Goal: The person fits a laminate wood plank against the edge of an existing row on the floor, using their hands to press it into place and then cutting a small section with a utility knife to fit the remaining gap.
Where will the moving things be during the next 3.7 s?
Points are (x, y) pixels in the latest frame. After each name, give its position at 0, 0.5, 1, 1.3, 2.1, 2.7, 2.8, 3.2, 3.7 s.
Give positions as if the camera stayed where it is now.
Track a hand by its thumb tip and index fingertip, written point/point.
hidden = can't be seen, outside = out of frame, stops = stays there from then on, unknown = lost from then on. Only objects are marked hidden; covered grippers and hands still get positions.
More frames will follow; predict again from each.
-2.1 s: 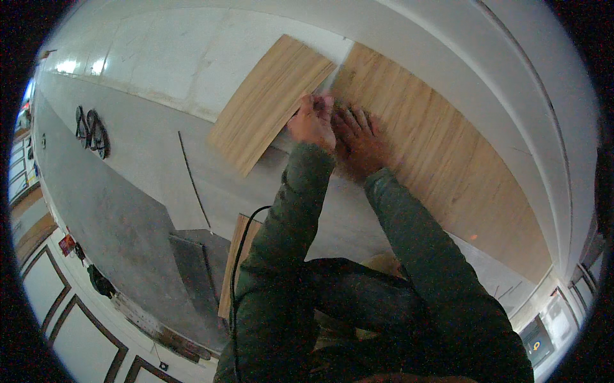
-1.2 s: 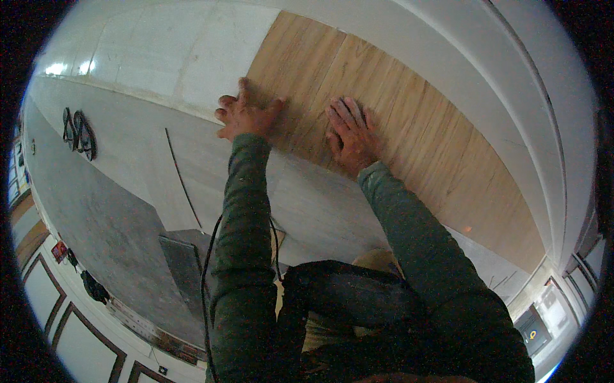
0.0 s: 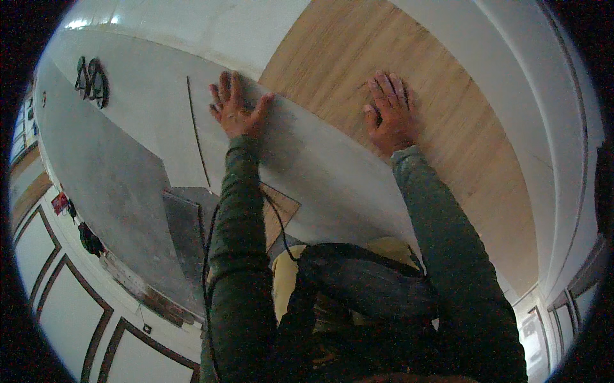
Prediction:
short wood-grain laminate plank: (312, 48) (308, 54) (321, 54) (323, 41) stops
left hand: (271, 97)/(236, 71) (297, 96)/(246, 66) (326, 108)/(288, 57) (319, 119)/(311, 88) (333, 134)/(325, 108) (331, 143)/(332, 119) (330, 146)/(330, 122) (329, 152)/(321, 129) (335, 159)/(331, 134)
right hand: (369, 107)/(371, 81) (373, 106)/(375, 82) (374, 105)/(374, 79) (368, 106)/(370, 80) (369, 107)/(373, 82) (365, 108)/(371, 82) (365, 110)/(371, 84) (367, 122)/(371, 95) (371, 124)/(376, 100)

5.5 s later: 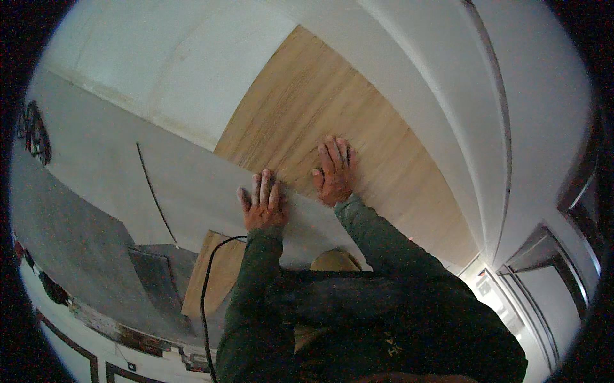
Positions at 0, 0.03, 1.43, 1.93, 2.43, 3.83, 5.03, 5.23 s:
long wood-grain laminate plank: (215, 275) (215, 275) (215, 275) (215, 275) (215, 275) (205, 244) (205, 341) (179, 306)
left hand: (281, 198)/(275, 180) (281, 198)/(275, 180) (282, 201)/(274, 183) (282, 200)/(276, 187) (275, 177)/(255, 154) (194, 240)/(185, 236) (143, 288)/(146, 276) (132, 264)/(136, 250)
right hand: (315, 170)/(322, 146) (315, 170)/(322, 146) (317, 172)/(322, 147) (316, 170)/(322, 145) (343, 204)/(347, 183) (357, 268)/(360, 262) (355, 252)/(356, 248) (359, 254)/(360, 249)

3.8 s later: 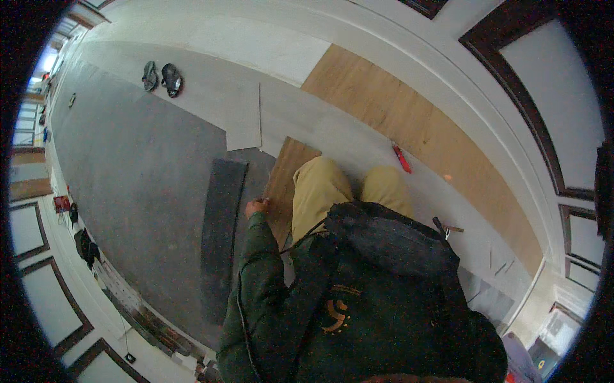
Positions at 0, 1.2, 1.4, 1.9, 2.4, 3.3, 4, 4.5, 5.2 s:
long wood-grain laminate plank: (282, 190) (281, 138) (267, 142) (243, 174) (225, 169) (214, 205) (217, 167) (282, 81) (296, 82)
grey plank offcut: (244, 117) (244, 117) (244, 117) (244, 117) (244, 117) (249, 118) (282, 135) (335, 126) (341, 121)
left hand: (271, 201)/(263, 202) (236, 148)/(241, 151) (230, 150)/(234, 151) (213, 182)/(217, 184) (208, 200)/(213, 206) (206, 238)/(211, 243) (204, 197)/(211, 201) (255, 100)/(256, 105) (272, 87)/(268, 93)
right hand: (421, 249)/(423, 246) (416, 233)/(417, 231) (419, 233)/(421, 231) (434, 189)/(435, 185) (302, 140)/(308, 136) (254, 144)/(258, 126) (267, 154)/(270, 141) (344, 137)/(352, 137) (351, 120)/(357, 108)

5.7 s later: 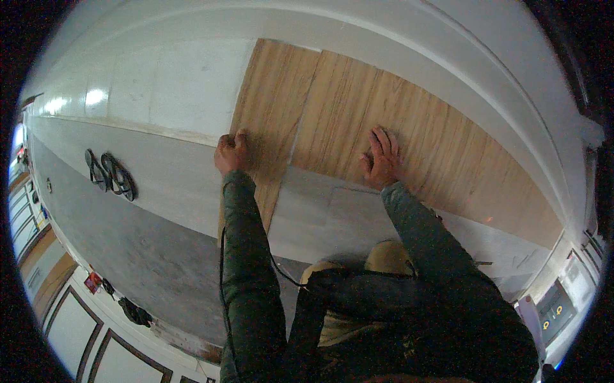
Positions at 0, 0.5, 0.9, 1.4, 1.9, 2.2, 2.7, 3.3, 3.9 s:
left hand: (240, 132)/(232, 139) (247, 136)/(235, 136) (250, 144)/(229, 140) (296, 188)/(242, 168) (297, 186)/(247, 165) (295, 186)/(250, 163) (293, 185)/(251, 159) (289, 184)/(247, 157) (289, 184)/(248, 155)

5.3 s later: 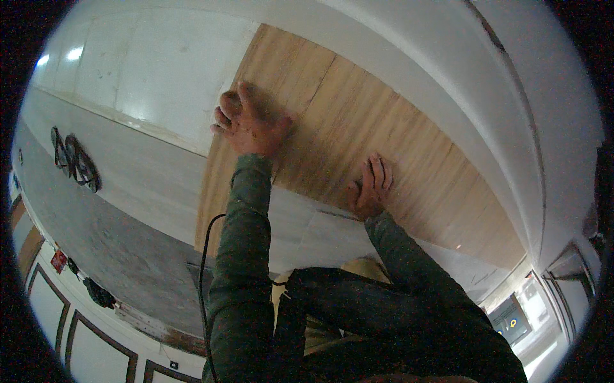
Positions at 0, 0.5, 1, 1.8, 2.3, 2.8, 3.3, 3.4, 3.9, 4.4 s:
long wood-grain laminate plank: (269, 103) (264, 105) (262, 111) (252, 135) (261, 119) (257, 122) (257, 124) (255, 124) (253, 129) (251, 133)
left hand: (287, 120)/(238, 83) (282, 118)/(236, 80) (293, 86)/(234, 60) (233, 116)/(192, 103) (269, 122)/(220, 104) (273, 118)/(223, 102) (275, 124)/(224, 108) (275, 126)/(223, 110) unknown
right hand: (353, 182)/(365, 161) (351, 180)/(364, 160) (351, 183)/(364, 164) (358, 178)/(369, 155) (359, 178)/(369, 157) (360, 178)/(370, 156) (316, 110)/(314, 78) (313, 112)/(312, 79) (312, 115)/(311, 85) (316, 113)/(313, 84)

